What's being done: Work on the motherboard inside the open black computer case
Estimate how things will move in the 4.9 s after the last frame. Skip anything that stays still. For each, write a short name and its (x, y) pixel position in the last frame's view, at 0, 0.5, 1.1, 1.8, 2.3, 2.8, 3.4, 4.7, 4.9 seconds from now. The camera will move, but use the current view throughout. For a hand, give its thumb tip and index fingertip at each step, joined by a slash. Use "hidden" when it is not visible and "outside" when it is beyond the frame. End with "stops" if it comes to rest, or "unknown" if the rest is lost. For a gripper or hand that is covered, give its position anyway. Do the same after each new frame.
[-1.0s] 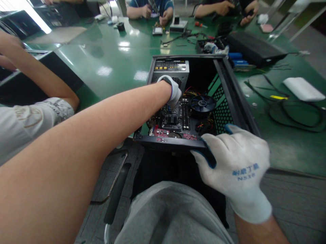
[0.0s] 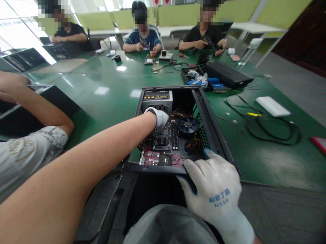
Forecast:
open black computer case: (174, 131) (175, 131) (176, 130) (173, 134) (173, 134) (173, 133) (174, 143) (174, 146) (173, 146)
left hand: (160, 134)/(163, 125) (160, 133)/(162, 125) (159, 133)/(162, 126) (160, 134)/(162, 124) (160, 136)/(163, 126) (161, 136)/(162, 126) (159, 140)/(162, 132) stops
right hand: (182, 176)/(184, 164) (183, 176)/(184, 165) (183, 177)/(184, 165) (182, 177)/(185, 164) (181, 176)/(184, 163) (181, 176)/(184, 163) (183, 195)/(185, 181) (185, 201)/(186, 186) (185, 200)/(186, 185)

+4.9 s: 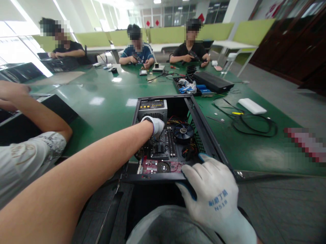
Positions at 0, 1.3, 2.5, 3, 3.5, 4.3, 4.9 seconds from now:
open black computer case: (169, 138) (169, 138) (166, 129) (158, 97) (155, 91) (166, 132) (168, 137)
left hand: (156, 140)/(159, 131) (158, 144)/(159, 134) (164, 127)/(161, 119) (148, 88)/(142, 84) (143, 88)/(138, 86) (159, 137)/(159, 127) (156, 139)/(159, 133)
right hand: (182, 182)/(182, 170) (182, 182)/(182, 170) (172, 161)/(182, 155) (165, 103)/(169, 97) (162, 99)/(165, 93) (176, 170)/(180, 162) (178, 178)/(181, 169)

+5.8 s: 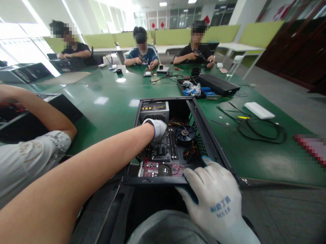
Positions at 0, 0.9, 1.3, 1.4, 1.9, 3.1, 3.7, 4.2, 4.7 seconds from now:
open black computer case: (171, 141) (172, 141) (172, 141) (172, 141) (173, 142) (165, 114) (163, 98) (164, 126) (167, 137)
left hand: (157, 140)/(161, 134) (158, 143)/(161, 135) (158, 145)/(162, 137) (158, 145)/(162, 136) (158, 144)/(161, 137) (160, 105)/(153, 98) (154, 96)/(150, 89) (157, 128)/(158, 120) (155, 141)/(159, 132)
right hand: (182, 184)/(184, 173) (182, 184)/(184, 173) (182, 185)/(184, 175) (182, 185)/(184, 174) (181, 187)/(184, 175) (173, 128)/(179, 122) (167, 104)/(170, 98) (171, 150)/(176, 142) (175, 178)/(179, 168)

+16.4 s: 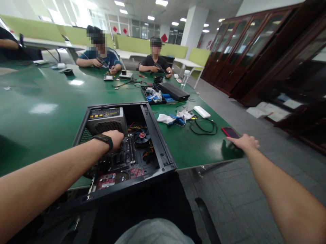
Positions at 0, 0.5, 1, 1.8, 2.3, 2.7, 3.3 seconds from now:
open black computer case: (125, 150) (125, 150) (125, 150) (128, 145) stops
left hand: (117, 147)/(117, 144) (117, 146)/(117, 145) (118, 148)/(118, 145) (113, 154)/(117, 144) (113, 154)/(117, 143) (113, 153)/(117, 142) (110, 154)/(116, 143)
right hand: (235, 135)/(241, 134) (227, 132)/(231, 130) (211, 129)/(218, 125) (131, 200)/(138, 174) (134, 194)/(143, 178) (135, 191)/(145, 176) (134, 190)/(144, 176)

